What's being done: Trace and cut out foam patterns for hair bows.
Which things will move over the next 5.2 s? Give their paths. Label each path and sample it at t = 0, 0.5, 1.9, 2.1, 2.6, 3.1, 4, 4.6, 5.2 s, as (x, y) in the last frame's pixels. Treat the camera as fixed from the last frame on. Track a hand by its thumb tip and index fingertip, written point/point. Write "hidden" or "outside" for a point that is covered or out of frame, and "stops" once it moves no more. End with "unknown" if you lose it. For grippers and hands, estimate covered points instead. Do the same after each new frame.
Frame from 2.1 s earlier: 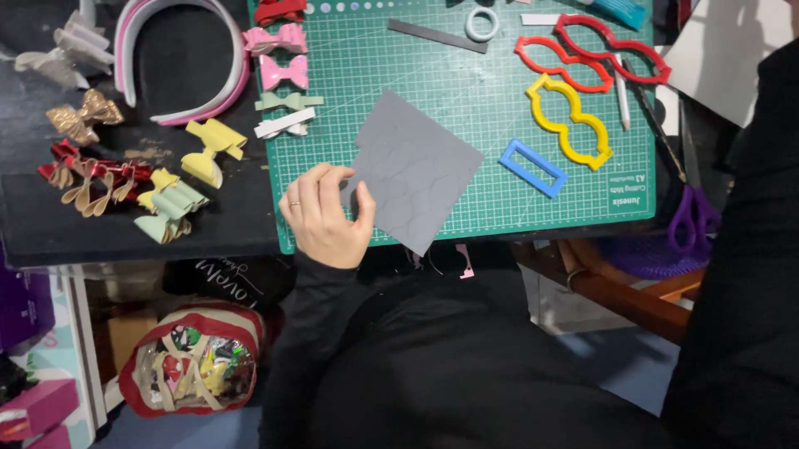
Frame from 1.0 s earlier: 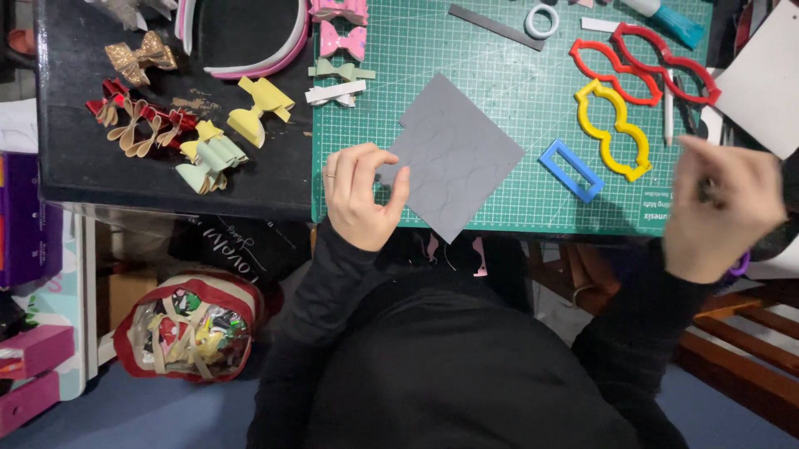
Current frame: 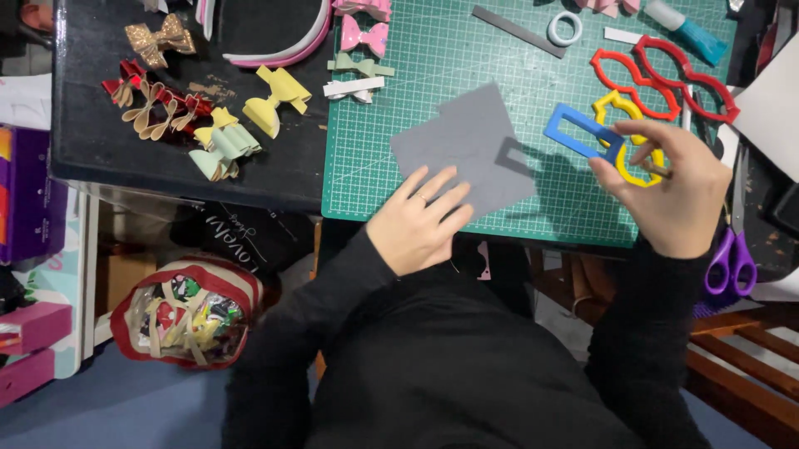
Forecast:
blue rectangular template: (583, 135) (522, 123) (507, 112) stops
brown-gold pencil: (652, 166) (582, 135) (578, 117) (578, 117) (576, 116) (629, 115) (593, 111) (548, 95) (578, 101)
left hand: (449, 244)/(467, 207) (449, 204)/(456, 167) (486, 126)/(486, 90) (486, 127)/(485, 93) (489, 126)/(485, 94) (495, 126)/(491, 100) (494, 127)/(488, 103) stops
right hand: (605, 160)/(629, 131) (541, 138)/(557, 105) (528, 129)/(554, 85) (527, 130)/(554, 85) (526, 130)/(555, 85) (577, 90)/(574, 80) (555, 107)/(578, 104) (513, 96)/(539, 85) (543, 105)/(568, 99)

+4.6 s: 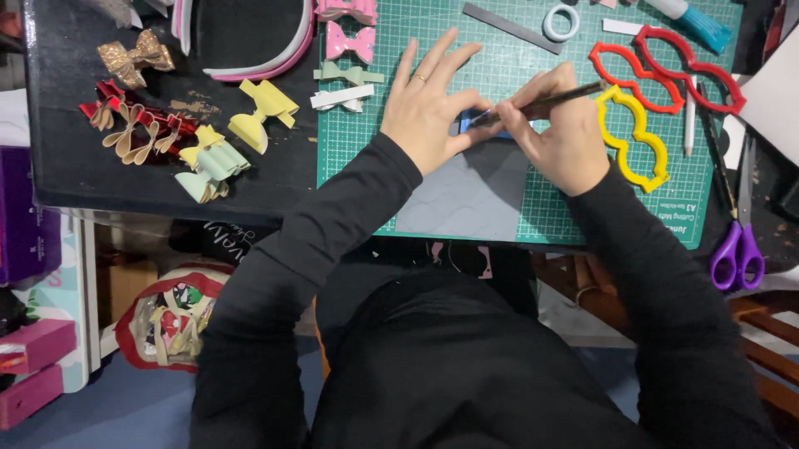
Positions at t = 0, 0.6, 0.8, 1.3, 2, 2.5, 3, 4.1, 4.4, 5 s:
gray foam sheet: (463, 176) (463, 176) (463, 176) (463, 176) (463, 176) (463, 176) (463, 176) (465, 179) (469, 175) (494, 199)
blue rectangular template: (497, 123) (497, 120) (496, 121) (480, 67) (510, 141) (584, 124) (606, 155) (602, 161) (612, 167) (580, 148)
brown-gold pencil: (541, 104) (572, 109) (550, 115) (714, 113) (582, 147) (654, 155) (670, 199) (668, 206) (675, 212) (649, 190)
left hand: (484, 133)/(474, 113) (487, 133)/(476, 111) (483, 134)/(474, 112) (467, 82)/(455, 54) (498, 158)/(498, 123) (405, 219)/(412, 123) (403, 249)/(415, 200) (435, 204)/(437, 103) (451, 201)/(400, 159) (459, 205)/(429, 228)
right hand: (504, 105)/(530, 94) (536, 114)/(562, 108) (514, 114)/(538, 102) (697, 86)/(717, 91) (527, 166)/(547, 111) (590, 151)/(627, 119) (614, 185)/(659, 164) (611, 192)/(651, 174) (616, 198)/(660, 180) (590, 177)/(632, 153)

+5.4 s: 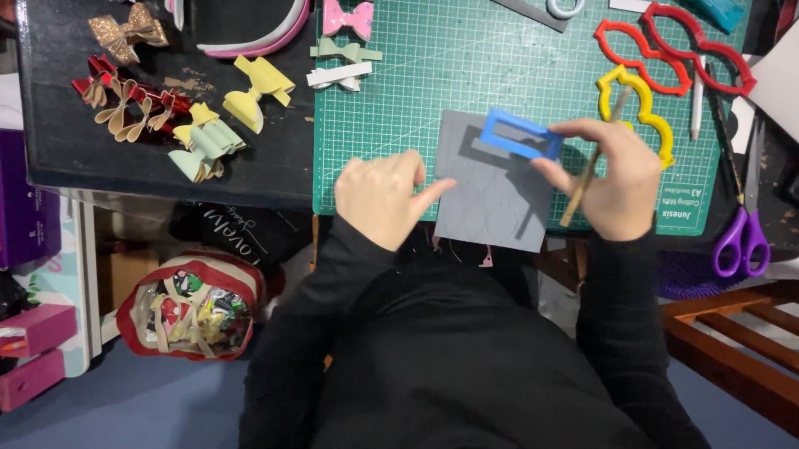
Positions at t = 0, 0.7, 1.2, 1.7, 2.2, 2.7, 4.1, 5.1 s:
blue rectangular template: (521, 136) (479, 123) (473, 117) (472, 116) (468, 114) (469, 113) (473, 117) (477, 122)
brown-gold pencil: (594, 157) (551, 133) (543, 127) (543, 126) (539, 124) (540, 122) (567, 126) (510, 119)
left hand: (454, 184)/(411, 187) (458, 152)/(436, 101) (456, 145)/(435, 96) (452, 137)/(440, 89) (452, 138)/(439, 90) (452, 134)/(438, 90) (463, 132)/(459, 107) (464, 128)/(455, 110)
right hand: (536, 155)/(570, 127) (496, 144)/(521, 106) (489, 136)/(514, 97) (485, 136)/(514, 93) (484, 134)/(509, 92) (484, 133)/(509, 90) (533, 110)/(559, 111) (472, 112)/(497, 107)

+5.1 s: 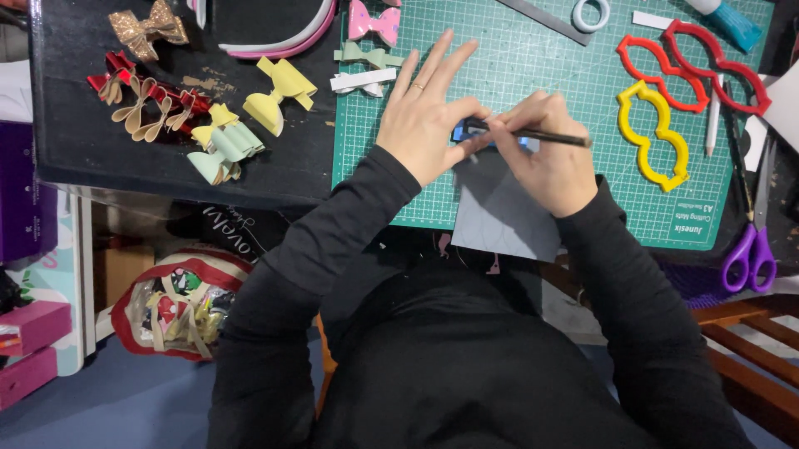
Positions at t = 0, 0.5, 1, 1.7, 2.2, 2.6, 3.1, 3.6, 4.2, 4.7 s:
gray foam sheet: (512, 190) (512, 190) (512, 190) (512, 190) (512, 190) (517, 189) (521, 209) (479, 202) (477, 183) (472, 154)
blue rectangular template: (496, 135) (491, 133) (498, 137) (541, 86) (566, 118) stops
brown-gold pencil: (528, 133) (554, 110) (557, 115) (606, 138) (607, 151) stops
purple-handled scissors: (758, 226) (758, 226) (758, 226) (758, 226) (753, 232) (761, 241) (640, 234) (615, 211) (614, 207) (539, 282)
left hand: (482, 140)/(474, 122) (480, 144)/(474, 120) (481, 146)/(476, 122) (508, 79)/(509, 49) (488, 159)/(489, 97) (485, 185)/(487, 110) (503, 192)/(496, 168) (491, 330)/(517, 261) (509, 241)/(504, 218) (511, 228)/(503, 184)
right hand: (493, 126)/(520, 123) (521, 115)/(547, 102) (529, 124)/(552, 116) (605, 158)/(625, 147) (745, 283)/(757, 273) (725, 278)/(781, 241) (596, 243)/(615, 243) (549, 223)/(588, 222) (547, 221)/(581, 221) (515, 336)/(507, 295)

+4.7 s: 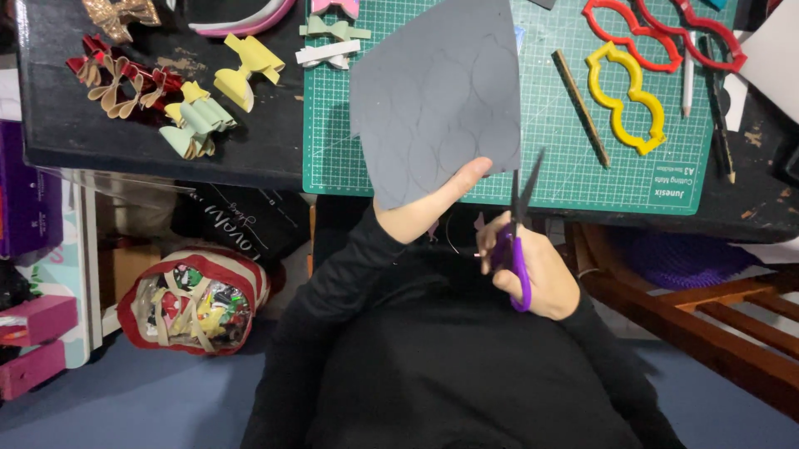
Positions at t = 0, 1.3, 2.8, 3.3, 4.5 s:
gray foam sheet: (438, 100) (447, 106) (440, 120) (438, 104) (440, 127)
purple-handled scissors: (516, 226) (507, 214) (511, 204) (512, 204) (510, 210)
left hand: (481, 170)/(473, 131) (488, 177)/(481, 136) (498, 185)/(499, 167) (482, 180)/(478, 154) (497, 192)/(502, 185)
right hand: (492, 278)/(489, 248) (479, 264)/(489, 240) (485, 254)/(475, 219) (493, 266)/(488, 231) (488, 264)/(472, 223)

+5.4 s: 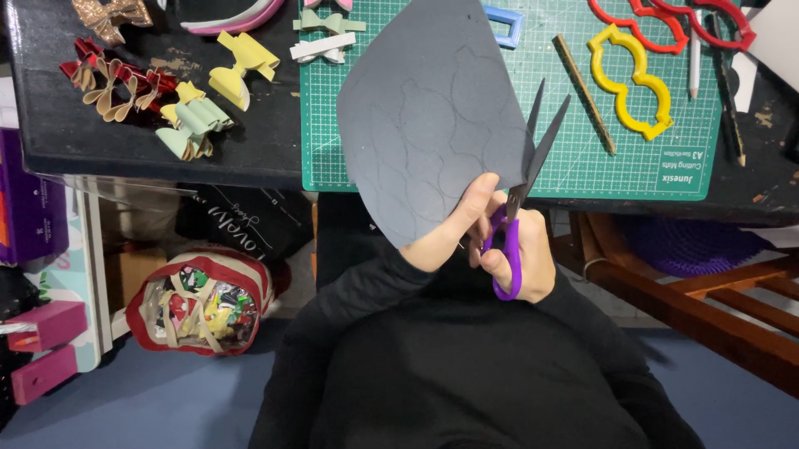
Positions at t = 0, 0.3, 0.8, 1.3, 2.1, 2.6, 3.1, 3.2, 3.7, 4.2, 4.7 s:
gray foam sheet: (433, 118) (432, 116) (431, 112) (435, 108) (446, 106) (454, 101) (464, 100) (466, 99) (483, 98) (486, 101) (488, 102)
purple-handled scissors: (513, 208) (515, 206) (517, 213) (523, 219) (529, 219) (532, 223) (540, 225) (541, 226) (540, 222) (548, 228) (551, 229)
left hand: (488, 183)/(499, 212) (486, 186)/(492, 205) (481, 190)/(479, 169) (480, 191)/(477, 156) (488, 193)/(480, 150) (485, 199)/(472, 134) (481, 203)/(474, 141) (478, 203)/(471, 135) (473, 207)/(470, 142) (468, 208)/(469, 144) (468, 209)/(473, 153)
right hand: (490, 263)/(482, 237) (498, 268)/(480, 232) (501, 273)/(494, 246) (502, 277)/(508, 254) (512, 278)/(516, 252) (517, 286)/(518, 257) (518, 287)/(533, 258) (520, 289)/(538, 260) (534, 287)/(533, 249) (533, 291)/(554, 258) (533, 291)/(564, 260)

